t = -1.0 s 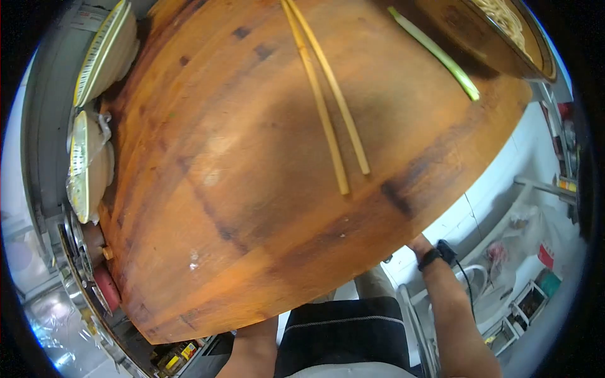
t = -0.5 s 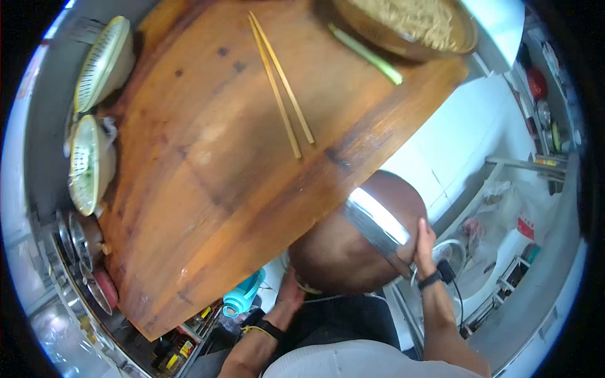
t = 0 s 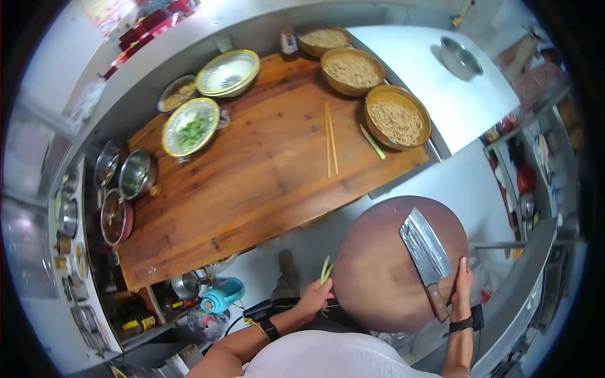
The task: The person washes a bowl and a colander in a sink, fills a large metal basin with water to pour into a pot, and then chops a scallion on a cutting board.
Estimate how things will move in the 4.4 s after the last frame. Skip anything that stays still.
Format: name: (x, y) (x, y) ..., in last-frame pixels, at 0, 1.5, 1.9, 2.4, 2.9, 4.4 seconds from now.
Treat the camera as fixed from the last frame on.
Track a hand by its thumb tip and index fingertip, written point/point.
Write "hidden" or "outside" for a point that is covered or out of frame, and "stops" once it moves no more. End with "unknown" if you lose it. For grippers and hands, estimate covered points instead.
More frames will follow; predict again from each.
round brown cutting board: (400, 264) (247, 199) stops
cleaver with wooden handle: (426, 257) (251, 181) (255, 168) (240, 171) (221, 205) (248, 182)
bunch of scallion stalks: (325, 276) (220, 202) (230, 200) (227, 199) (224, 205) (243, 193)
left hand: (329, 280)/(334, 284) (227, 210)/(219, 209) (235, 214)/(228, 204) (231, 210)/(227, 199) (220, 225)/(216, 218) (246, 203)/(241, 196)
right hand: (463, 257)/(453, 259) (275, 218)/(278, 207) (291, 202)/(284, 181) (277, 178)/(273, 169) (274, 220)/(249, 199) (294, 205)/(275, 184)

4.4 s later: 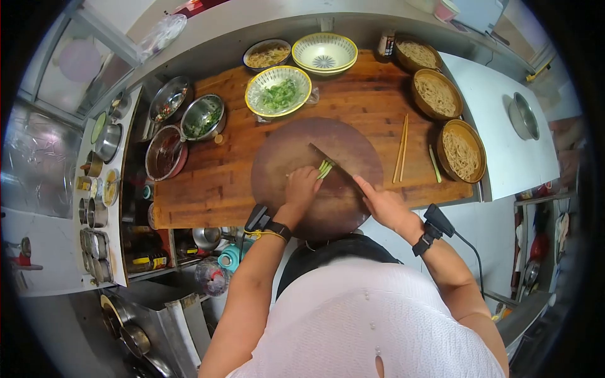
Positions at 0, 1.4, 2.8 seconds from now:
cleaver with wooden handle: (336, 165) (322, 169) (312, 176)
bunch of scallion stalks: (320, 172) (321, 175) (311, 181)
left hand: (320, 182)/(318, 174) (314, 185)/(314, 180) (296, 187)/(296, 181)
right hand: (369, 199)/(360, 176) (355, 199)/(338, 173) (341, 220)/(332, 188)

